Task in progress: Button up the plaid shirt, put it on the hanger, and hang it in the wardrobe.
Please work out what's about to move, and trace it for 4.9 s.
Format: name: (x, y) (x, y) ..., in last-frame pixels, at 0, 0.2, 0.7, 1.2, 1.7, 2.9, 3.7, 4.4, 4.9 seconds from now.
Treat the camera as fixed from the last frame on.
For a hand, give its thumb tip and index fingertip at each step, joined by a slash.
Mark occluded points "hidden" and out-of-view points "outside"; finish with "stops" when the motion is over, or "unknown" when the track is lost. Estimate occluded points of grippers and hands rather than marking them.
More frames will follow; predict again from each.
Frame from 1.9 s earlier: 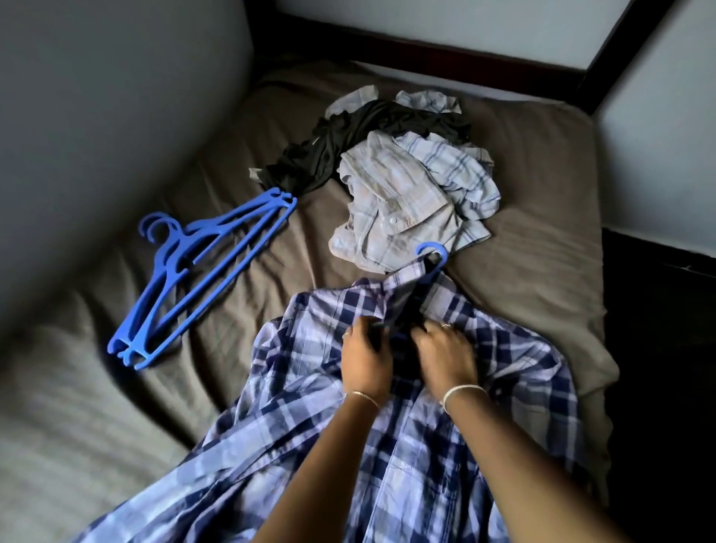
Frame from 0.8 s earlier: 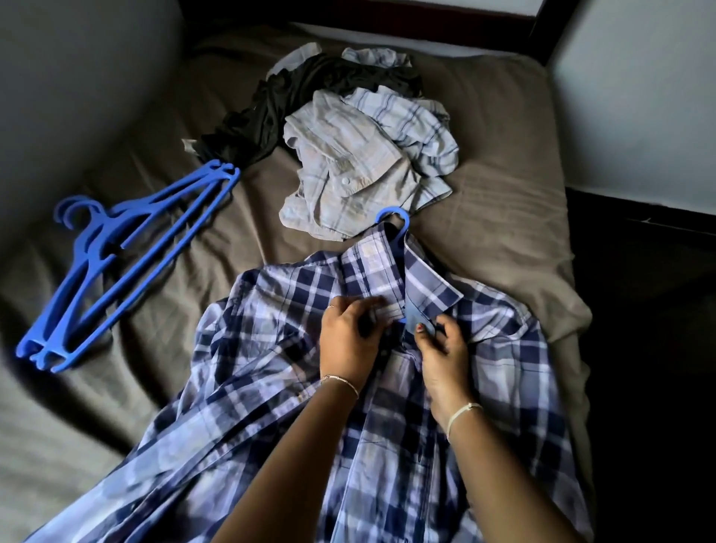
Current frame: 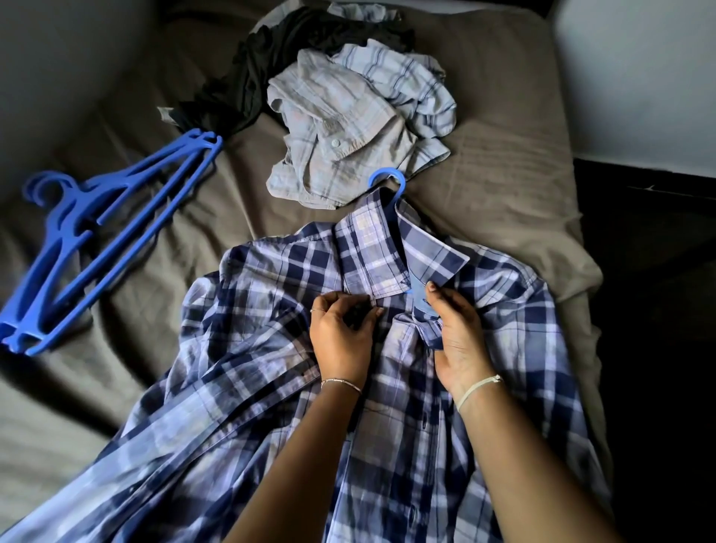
left hand: (379, 307)/(364, 297) (371, 305)/(362, 300) (369, 308)/(363, 306) (383, 290)/(384, 287) (382, 298)/(383, 292) (397, 307)/(395, 304) (401, 305)/(398, 306) (407, 309)/(399, 304) (403, 312)/(397, 307)
right hand: (423, 288)/(423, 287) (423, 294)/(425, 286) (419, 292)/(422, 288) (416, 297)/(417, 300) (414, 304)/(415, 300) (409, 303)/(407, 298) (405, 306)/(410, 305) stops

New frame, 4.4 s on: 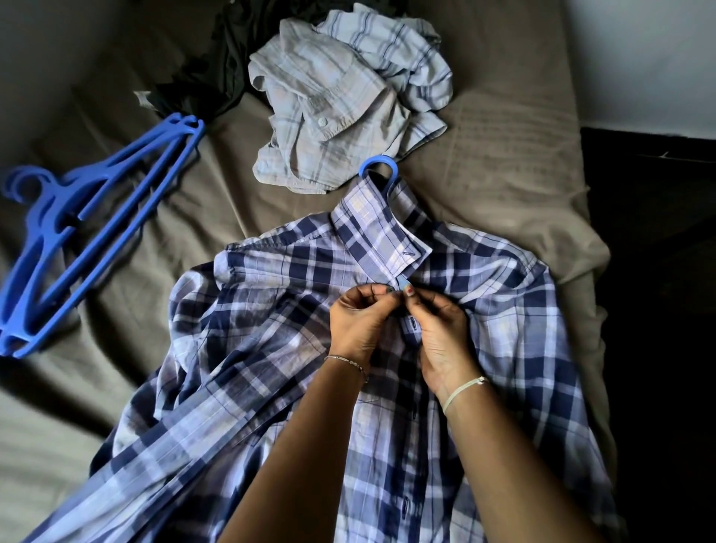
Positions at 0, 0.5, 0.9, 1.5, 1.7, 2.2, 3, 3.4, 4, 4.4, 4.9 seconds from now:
navy and lavender plaid shirt: (389, 392) (389, 390) (390, 392) (386, 394) (384, 392) (381, 394) (381, 396) (381, 398) (383, 398) (383, 401) (383, 412)
left hand: (402, 297)/(394, 292) (398, 299)/(392, 294) (393, 292)/(392, 296) (395, 294)/(393, 295) (391, 297)/(391, 295) (386, 297)/(389, 294) (392, 297)/(390, 295) (386, 294)/(388, 296) (387, 289)/(390, 293) (384, 290)/(390, 297) (361, 324)/(355, 306)
right hand: (403, 293)/(404, 289) (401, 293)/(402, 293) (406, 284)/(410, 282) (397, 304)/(401, 299) (399, 300)/(394, 295) (402, 298)/(397, 286) (389, 299)/(390, 289) (386, 303)/(395, 293) (393, 299)/(397, 282) (395, 299)/(392, 287) (387, 297)/(395, 287)

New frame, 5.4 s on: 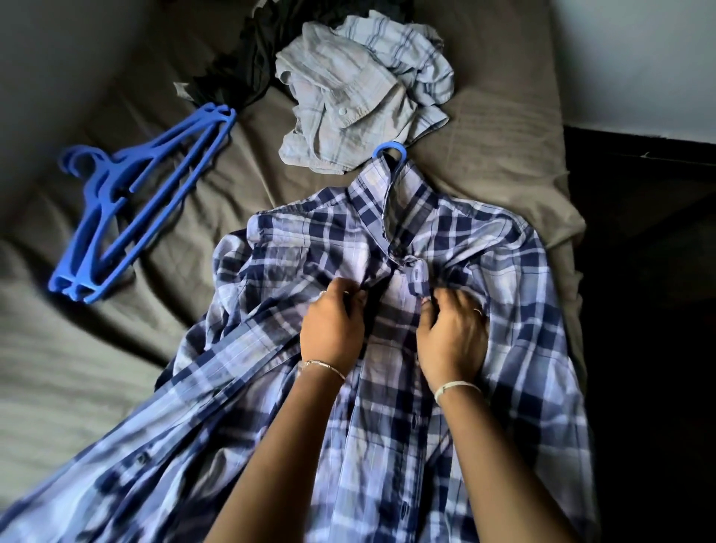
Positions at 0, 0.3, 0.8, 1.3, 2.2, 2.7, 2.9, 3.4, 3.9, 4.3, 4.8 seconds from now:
navy and lavender plaid shirt: (386, 375) (387, 379) (388, 379) (387, 366) (380, 368) (380, 370) (378, 368) (376, 372) (378, 376) (382, 394) (354, 429)
left hand: (360, 290)/(355, 289) (363, 295)/(369, 283) (378, 298)/(374, 302) (375, 286)/(373, 292) (383, 318)/(387, 310) (383, 318)/(386, 315) (378, 315)/(383, 315) (381, 315)/(385, 320) (387, 314)/(386, 319) (377, 341)/(373, 323) (307, 397)/(312, 384)
right hand: (428, 305)/(435, 300) (428, 310)/(429, 299) (390, 318)/(408, 304) (409, 298)/(410, 300) (399, 318)/(395, 311) (395, 312)/(389, 311) (389, 314)/(388, 310) (384, 325)/(387, 316) (391, 322)/(392, 317) (394, 315)/(393, 313) (370, 407)/(377, 372)

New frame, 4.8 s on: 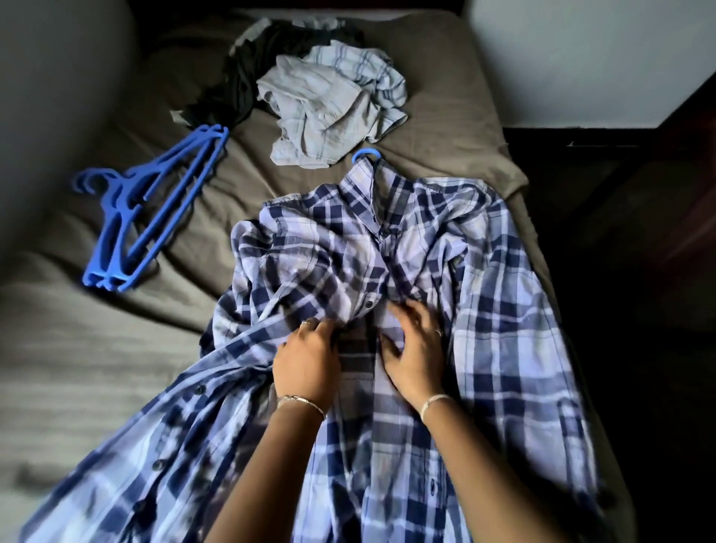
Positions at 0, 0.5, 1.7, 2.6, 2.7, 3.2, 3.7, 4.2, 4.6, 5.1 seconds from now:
navy and lavender plaid shirt: (375, 358) (369, 377) (388, 375) (392, 375) (390, 373) (388, 376) (386, 377) (397, 375) (384, 363) (384, 354)
left hand: (332, 334)/(333, 326) (371, 333)/(363, 321) (379, 382)/(382, 369) (382, 380)/(372, 386) (374, 382)/(363, 387) (412, 424)/(382, 382) (376, 391)/(376, 383) (394, 326)/(391, 312) (379, 330)/(385, 322) (375, 319)/(378, 319)
right hand: (385, 341)/(386, 309) (399, 314)/(343, 329) (416, 373)/(419, 356) (440, 398)/(415, 369) (428, 387)/(412, 363) (423, 380)/(424, 371) (399, 456)/(379, 421) (429, 461)/(424, 451) (382, 307)/(379, 295) (392, 319)/(400, 302)

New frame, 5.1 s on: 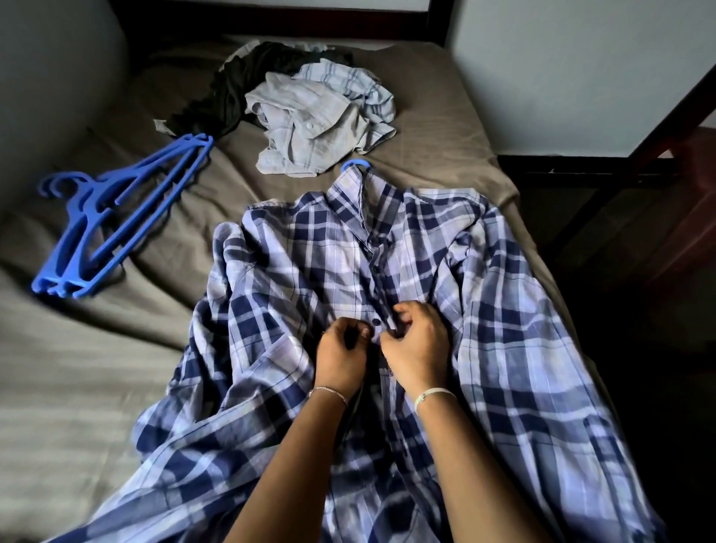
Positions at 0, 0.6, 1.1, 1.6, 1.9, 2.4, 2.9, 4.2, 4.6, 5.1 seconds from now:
navy and lavender plaid shirt: (375, 369) (389, 370) (387, 373) (378, 374) (378, 374) (380, 373) (378, 375) (380, 395) stops
left hand: (365, 330)/(368, 330) (380, 316)/(375, 310) (384, 334)/(385, 338) (381, 340)/(385, 341) (380, 333)/(386, 337) (381, 335)/(385, 339) (381, 328)/(380, 336) (387, 388)/(380, 381) (381, 382)/(375, 386) (375, 386)/(379, 387)
right hand: (383, 330)/(392, 311) (396, 324)/(398, 318) (393, 325)/(399, 318) (397, 341)/(386, 327) (387, 334)/(386, 323) (389, 327)/(388, 320) (379, 339)/(382, 330) (401, 386)/(403, 379) (398, 393)/(396, 380) (390, 397)/(382, 393)

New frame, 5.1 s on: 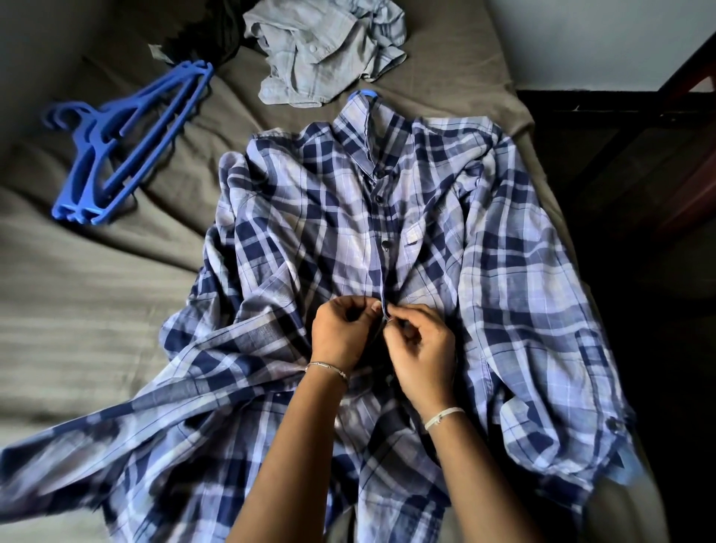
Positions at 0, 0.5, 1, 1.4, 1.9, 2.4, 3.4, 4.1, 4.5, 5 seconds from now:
navy and lavender plaid shirt: (383, 313) (385, 314) (382, 317) (380, 319) (381, 318) (379, 287) (381, 221) (380, 122) (372, 151) (366, 170)
blue plastic hanger: (366, 94) (366, 94) (366, 94) (366, 94) (366, 94) (366, 94) (365, 62) outside outside outside
left hand: (378, 307)/(382, 308) (379, 312)/(386, 307) (384, 301)/(386, 310) (379, 304)/(378, 307) (377, 305)/(370, 303) (358, 217)/(351, 208) (328, 139)/(315, 135) outside (352, 84)/(331, 23) (352, 166)/(354, 140)
right hand: (392, 314)/(385, 312) (392, 304)/(396, 302) (383, 314)/(388, 308) (384, 310)/(387, 306) (388, 305)/(387, 302) (404, 237)/(398, 222) (432, 118)/(432, 115) outside (404, 69)/(425, 35) (375, 164)/(375, 148)

